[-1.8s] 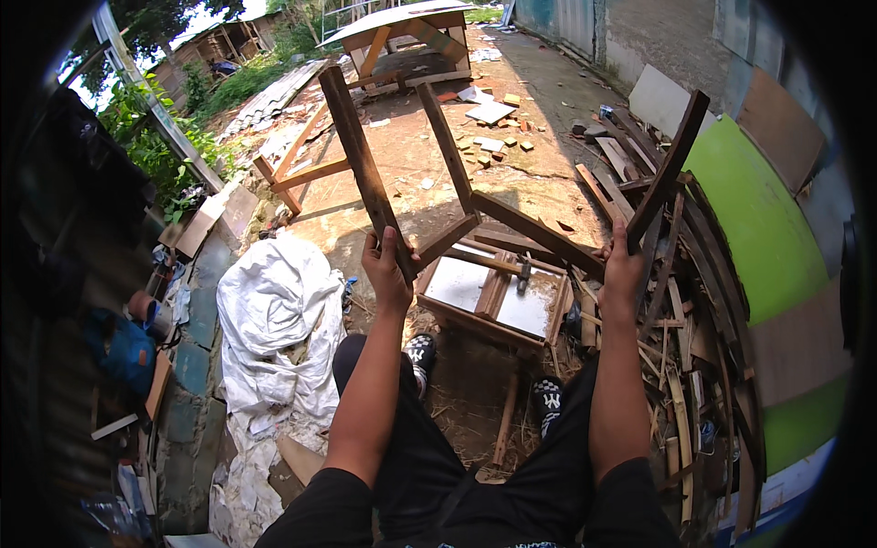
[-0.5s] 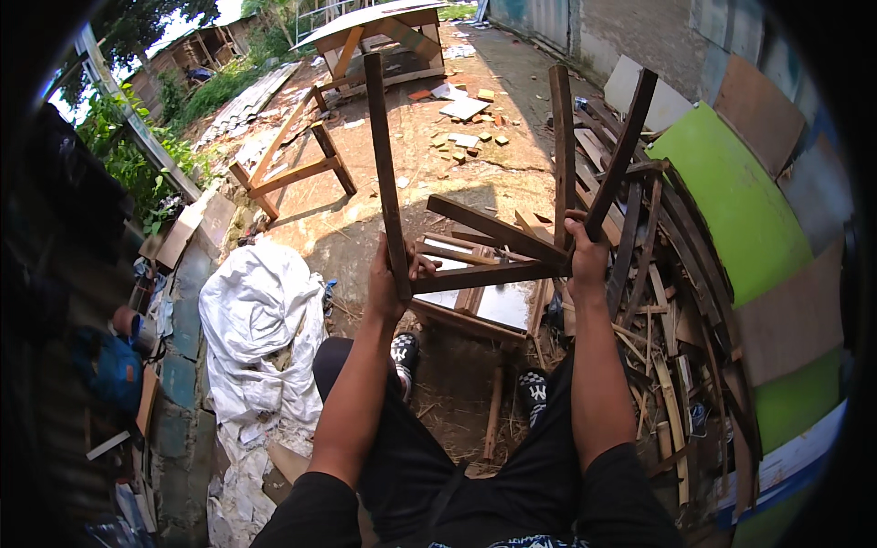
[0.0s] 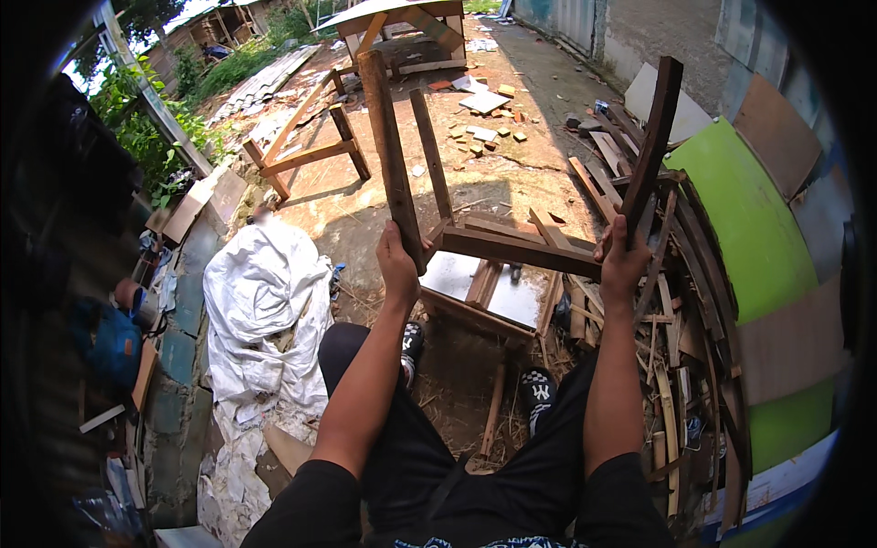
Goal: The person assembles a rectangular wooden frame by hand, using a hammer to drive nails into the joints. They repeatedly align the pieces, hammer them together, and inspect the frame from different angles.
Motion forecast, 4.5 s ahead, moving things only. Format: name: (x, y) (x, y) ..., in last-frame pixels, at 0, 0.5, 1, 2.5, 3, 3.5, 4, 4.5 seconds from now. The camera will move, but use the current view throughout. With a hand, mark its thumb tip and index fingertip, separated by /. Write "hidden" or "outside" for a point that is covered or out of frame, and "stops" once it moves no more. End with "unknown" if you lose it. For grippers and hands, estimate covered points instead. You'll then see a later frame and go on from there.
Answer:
U-shaped wooden frame section: (429, 240) (432, 239) (438, 238) (426, 236) (426, 236) (428, 233) (437, 231) (452, 243)
L-shaped wooden frame section: (603, 263) (597, 262) (599, 262) (588, 270) (588, 271) (586, 270) (585, 269) (582, 263)
left hand: (385, 221)/(416, 233) (395, 222)/(420, 229) (399, 222)/(426, 234) (386, 226)/(413, 229) (386, 226)/(411, 232) (402, 225)/(411, 230) (407, 225)/(413, 230) (370, 218)/(400, 227)
right hand: (615, 215)/(608, 214) (600, 216)/(593, 229) (602, 214)/(593, 233) (616, 224)/(584, 223) (621, 224)/(585, 220) (607, 223)/(581, 218) (572, 229)/(577, 218) (568, 228)/(573, 210)

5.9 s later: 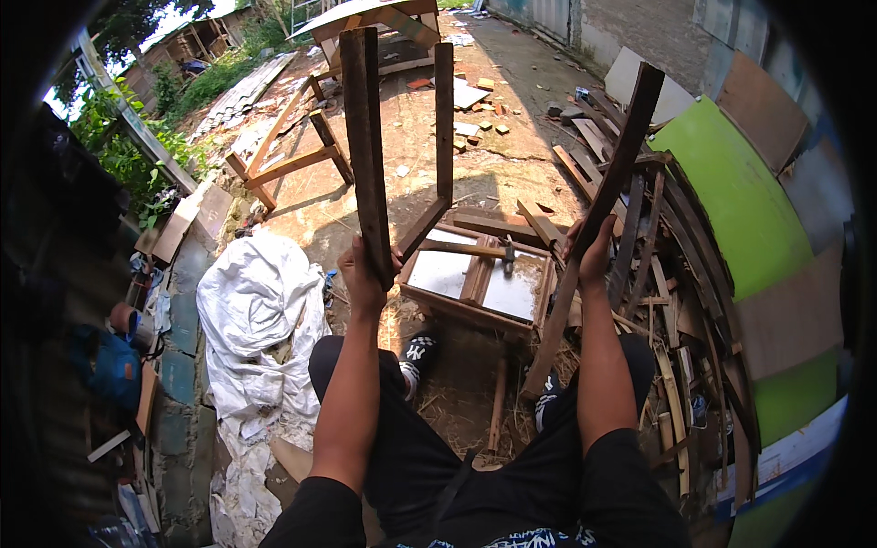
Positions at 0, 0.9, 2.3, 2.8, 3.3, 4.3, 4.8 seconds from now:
U-shaped wooden frame section: (419, 230) (436, 253) (448, 251) stops
L-shaped wooden frame section: (582, 240) (617, 282) (637, 301) (698, 293) (668, 240) (632, 246) (646, 249)
dark straight wooden stick: hidden hidden hidden hidden (632, 348) (619, 355) (616, 369)
left hand: (352, 237)/(389, 254) (375, 264)/(400, 264) (571, 277)/(563, 265) (659, 309)/(638, 327) (644, 257)/(655, 286) (600, 270)/(584, 301) (613, 272)/(595, 300)
right hand: (615, 216)/(574, 236) (632, 235)/(625, 269) (668, 251)/(653, 278) (765, 346)/(759, 338) (716, 393)/(712, 394) (602, 376)/(604, 359) (600, 381)/(603, 366)

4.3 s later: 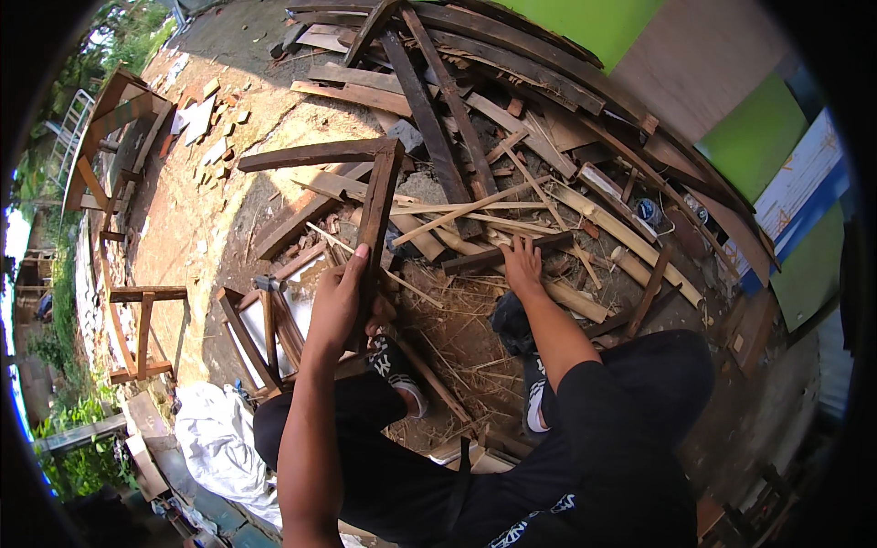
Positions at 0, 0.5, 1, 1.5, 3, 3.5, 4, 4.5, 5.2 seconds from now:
U-shaped wooden frame section: (247, 342) (247, 342) (247, 342) (247, 342) (247, 342) (302, 366) (292, 377) (221, 226) (456, 44)
L-shaped wooden frame section: (385, 162) (637, 185) (670, 329) (322, 270) hidden (143, 527) (139, 533) outside (218, 371)
dark straight wooden stick: (507, 252) (517, 265) (526, 271) (532, 295) (231, 352) (254, 343) (240, 355) (225, 301) (346, 218)
left hand: (363, 244)/(383, 288) (378, 235)/(392, 277) (394, 234)/(402, 273) (382, 208)/(414, 243) (176, 462)/(207, 458) (222, 405)/(248, 410) (213, 409)/(240, 416) (189, 426)/(217, 426) (316, 295)/(337, 320)
right hand: (514, 265)/(503, 245) (518, 269)/(509, 252) (521, 267)/(512, 253) (531, 270)/(527, 252) (207, 349)/(219, 332) (276, 341)/(294, 324) (269, 351)/(283, 335) (228, 256)/(246, 246) (439, 36)/(453, 46)

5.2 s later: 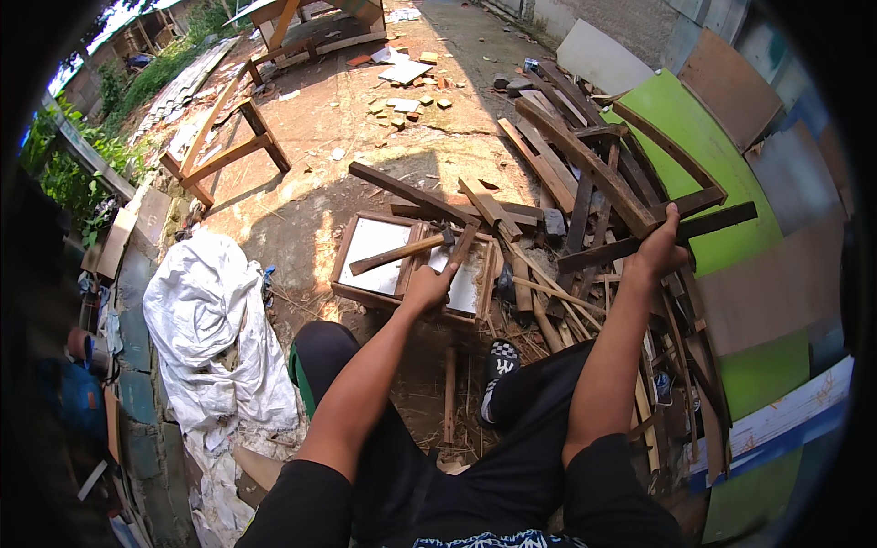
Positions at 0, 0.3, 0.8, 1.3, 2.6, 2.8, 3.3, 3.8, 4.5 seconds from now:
U-shaped wooden frame section: (671, 208) (664, 190) (572, 150) (423, 198) (425, 241) (422, 238) (426, 235) (421, 231) (378, 258)
L-shaped wooden frame section: (466, 230) (466, 236) (461, 211) stops
dark straight wooden stick: (658, 237) (649, 228) (577, 205) (467, 212) (454, 246) (449, 241) (449, 242) (479, 227) (513, 265)
left hand: (455, 261)/(443, 291) (441, 270)/(423, 291) (383, 243)/(392, 252) (275, 231)/(299, 221) (412, 211)/(441, 215) (409, 216)/(433, 216) (419, 222)/(440, 222) (428, 220)/(432, 223) (254, 223)/(272, 227)
right hand: (672, 201)/(666, 207) (651, 196)/(647, 200) (565, 178)/(561, 177) (435, 193)/(451, 209) (463, 199)/(441, 223) (457, 202)/(443, 220) (456, 205)/(448, 213) (497, 181)/(476, 202) (490, 245)/(505, 256)

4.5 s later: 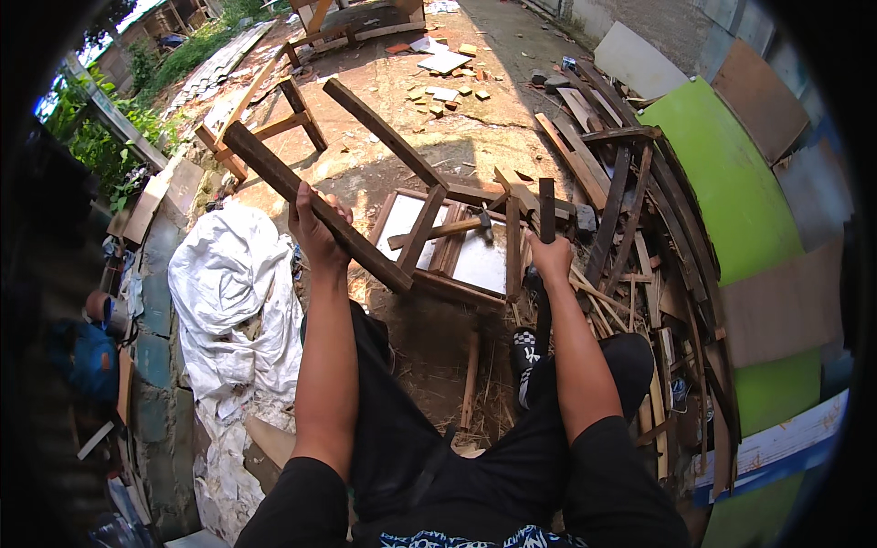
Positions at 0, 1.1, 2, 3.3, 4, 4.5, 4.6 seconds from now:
U-shaped wooden frame section: (419, 230) (374, 240) (451, 237) (339, 254) stops
L-shaped wooden frame section: (513, 226) (565, 153) (565, 153) (381, 213) (357, 303) (336, 323) (339, 320)
dark straight wooden stick: (547, 253) (567, 228) (581, 231) (566, 221) (532, 238) (486, 246) (484, 240)
left hand: (301, 184)/(318, 191) (303, 213)/(313, 224) (352, 212)/(340, 225) (405, 213)/(396, 181) (393, 235)/(397, 237) (311, 234)/(345, 243) (344, 242)/(370, 245)
right hand: (526, 232)/(540, 244) (547, 208)/(553, 215) (558, 211)/(560, 219) (595, 172)/(553, 174) (517, 199)/(508, 190) (462, 205)/(453, 190) (456, 215)/(454, 187)

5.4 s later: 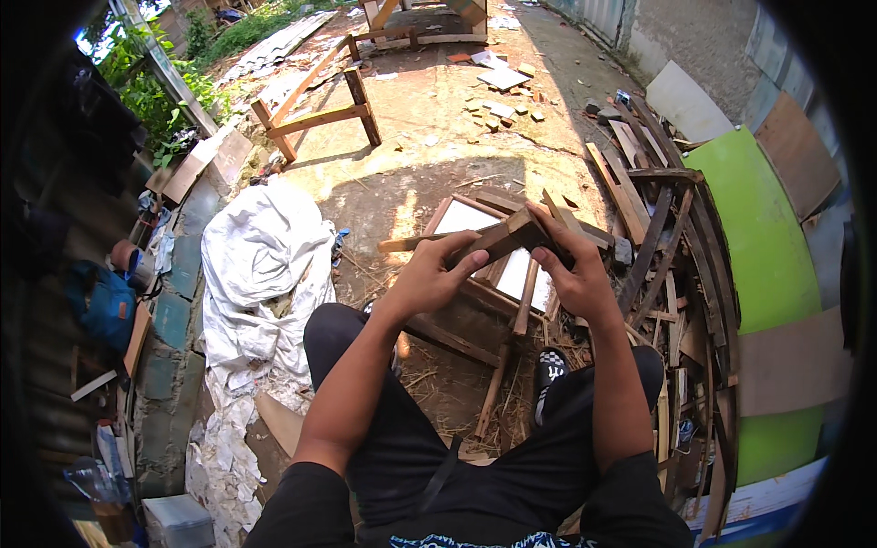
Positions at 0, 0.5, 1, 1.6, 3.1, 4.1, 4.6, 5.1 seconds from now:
L-shaped wooden frame section: (445, 274) (457, 268) (453, 268) (434, 285) (437, 270) (449, 285) (466, 272) (471, 266)
dark straight wooden stick: (551, 247) (556, 246) (550, 245) (539, 266) (528, 235) (505, 243) (514, 256) (512, 249)
left hand: (485, 255)/(481, 240) (498, 256)/(486, 243) (495, 255)/(483, 241) (495, 265)/(475, 256) (480, 239)/(473, 241) (507, 267)/(489, 231) (515, 267)/(491, 236) (516, 268)/(491, 238)
right hand: (532, 253)/(531, 206) (540, 252)/(539, 209) (534, 250)/(536, 212) (534, 256)/(526, 230) (519, 233)/(516, 195) (506, 258)/(491, 214) (514, 268)/(497, 228) (517, 267)/(497, 227)

